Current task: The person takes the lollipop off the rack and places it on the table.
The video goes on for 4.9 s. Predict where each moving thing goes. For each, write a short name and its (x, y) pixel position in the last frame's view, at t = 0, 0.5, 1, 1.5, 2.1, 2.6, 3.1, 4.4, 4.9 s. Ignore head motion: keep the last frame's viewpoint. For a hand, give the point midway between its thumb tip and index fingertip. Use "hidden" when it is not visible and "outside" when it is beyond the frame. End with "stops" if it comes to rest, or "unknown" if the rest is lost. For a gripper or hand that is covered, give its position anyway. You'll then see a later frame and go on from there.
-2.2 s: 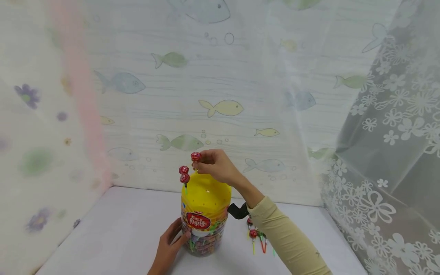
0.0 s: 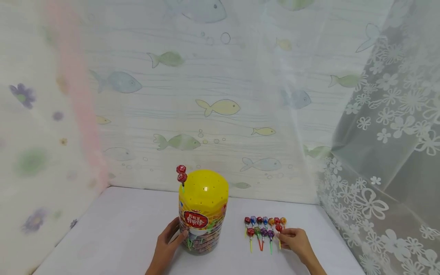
red lollipop with green stick: (182, 179) (182, 179) (182, 179) (182, 179) (182, 179) (182, 179) (183, 179) (193, 179) (208, 186)
right hand: (276, 234) (276, 239) (278, 235) (262, 216) (205, 191) (178, 177) (179, 181) (190, 181) (205, 189)

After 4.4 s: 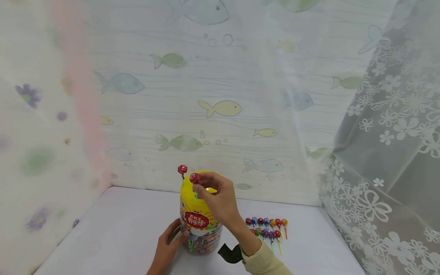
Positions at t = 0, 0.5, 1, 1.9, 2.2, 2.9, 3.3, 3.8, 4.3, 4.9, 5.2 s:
red lollipop with green stick: (195, 180) (209, 187) (230, 193) (263, 217) (271, 222) (285, 229) (284, 235) (285, 235) (285, 241) hidden hidden
right hand: (192, 182) (207, 190) (226, 195) (260, 218) (269, 223) (283, 230) (284, 238) (285, 238) (258, 206) (202, 164) (188, 164)

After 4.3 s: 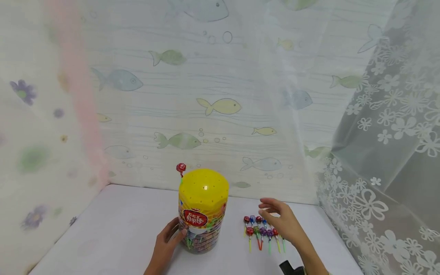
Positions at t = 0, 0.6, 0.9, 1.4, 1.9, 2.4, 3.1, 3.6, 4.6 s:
red lollipop with green stick: (181, 168) (181, 168) (181, 168) (181, 168) (181, 168) (182, 168) (189, 147) (201, 159) (253, 200)
right hand: (257, 205) (200, 163) (187, 162) (178, 169) (177, 171) (178, 170) (186, 149) (197, 161) (250, 201)

